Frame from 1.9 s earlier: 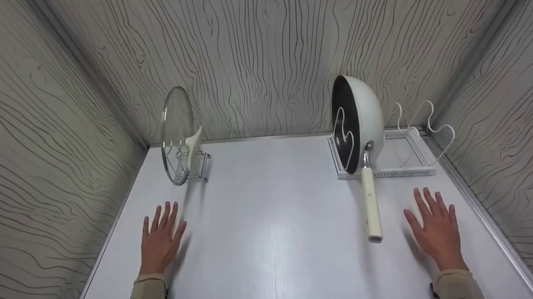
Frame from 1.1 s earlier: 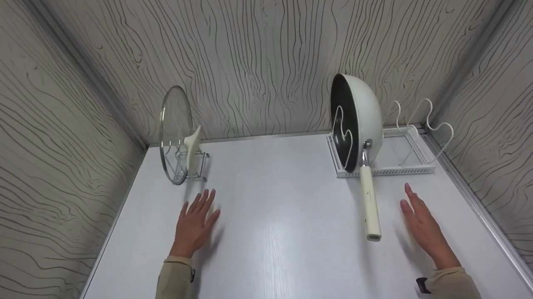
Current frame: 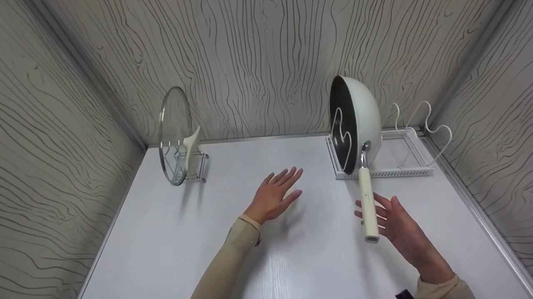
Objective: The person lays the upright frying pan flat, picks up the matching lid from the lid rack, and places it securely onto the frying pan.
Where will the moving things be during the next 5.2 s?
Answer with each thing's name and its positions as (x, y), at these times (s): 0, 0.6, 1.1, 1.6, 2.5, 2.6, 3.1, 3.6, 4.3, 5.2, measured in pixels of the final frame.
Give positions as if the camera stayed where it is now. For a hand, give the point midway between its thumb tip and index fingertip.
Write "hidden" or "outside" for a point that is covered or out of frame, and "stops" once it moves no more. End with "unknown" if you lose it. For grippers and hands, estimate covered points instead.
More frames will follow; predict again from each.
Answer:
left hand: (307, 188) (334, 185) (345, 185) (357, 182) (374, 176) (375, 177) (379, 183) stops
right hand: (383, 201) (376, 205) (371, 206) stops

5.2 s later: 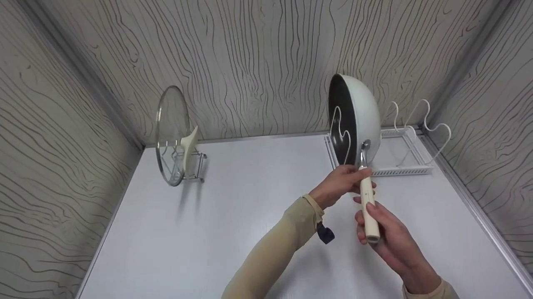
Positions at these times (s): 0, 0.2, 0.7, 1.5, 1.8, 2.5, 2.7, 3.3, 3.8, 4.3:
white frying pan with cream handle: (355, 127) (355, 127) (355, 127) (355, 127) (355, 126) (355, 125) (355, 124) (357, 120) (359, 116) (360, 114)

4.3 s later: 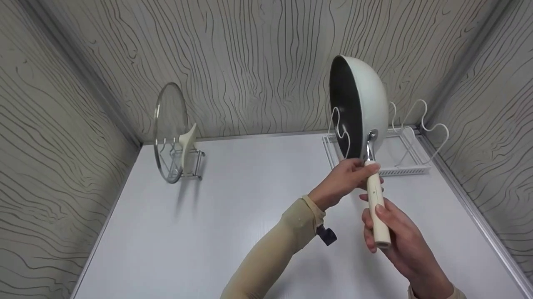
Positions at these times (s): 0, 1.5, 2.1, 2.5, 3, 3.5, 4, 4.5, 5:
white frying pan with cream handle: (359, 113) (360, 114) (361, 113) (361, 112) (362, 109) (362, 108) (362, 107) stops

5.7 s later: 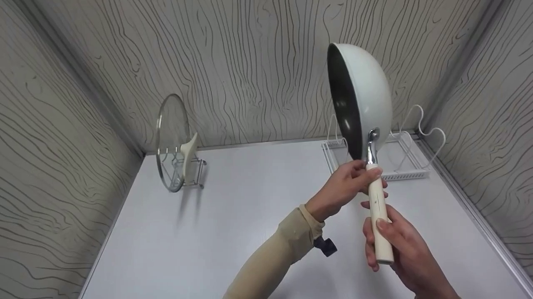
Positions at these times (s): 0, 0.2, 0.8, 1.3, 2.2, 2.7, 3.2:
right hand: (376, 217) (376, 218) (375, 220) (378, 221) (382, 224) stops

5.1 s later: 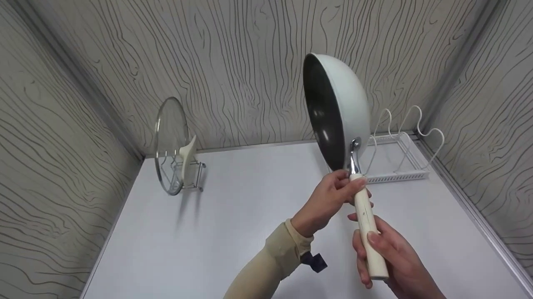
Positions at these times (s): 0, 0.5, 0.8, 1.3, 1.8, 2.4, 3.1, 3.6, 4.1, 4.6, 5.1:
white frying pan with cream handle: (337, 119) (333, 121) (331, 124) (329, 128) (328, 132) (327, 135) (325, 140) (323, 143) (320, 145) stops
left hand: (371, 189) (367, 189) (364, 190) (362, 192) (360, 194) (358, 195) (357, 197) (355, 199) (351, 199) stops
right hand: (365, 231) (361, 230) (358, 230) (356, 231) (355, 232) (354, 232) (352, 231) (350, 231) (347, 230) stops

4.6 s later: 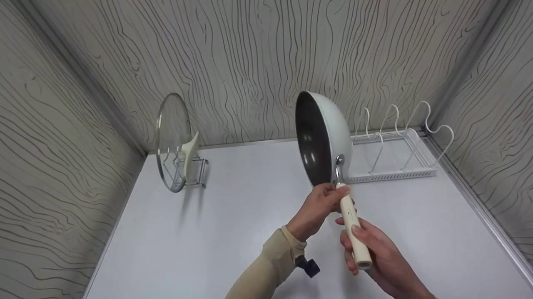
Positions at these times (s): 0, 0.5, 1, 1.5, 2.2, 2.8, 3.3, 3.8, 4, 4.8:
white frying pan with cream handle: (324, 145) (323, 145) (323, 146) (321, 149) (321, 150) (318, 149) (315, 150) stops
left hand: (355, 198) (354, 199) (354, 198) (353, 201) (354, 200) (352, 200) (349, 199) (347, 199) stops
right hand: (351, 229) (349, 228) (349, 228) (349, 228) (350, 228) (343, 230) (342, 231) (340, 230) (339, 233) (337, 235)

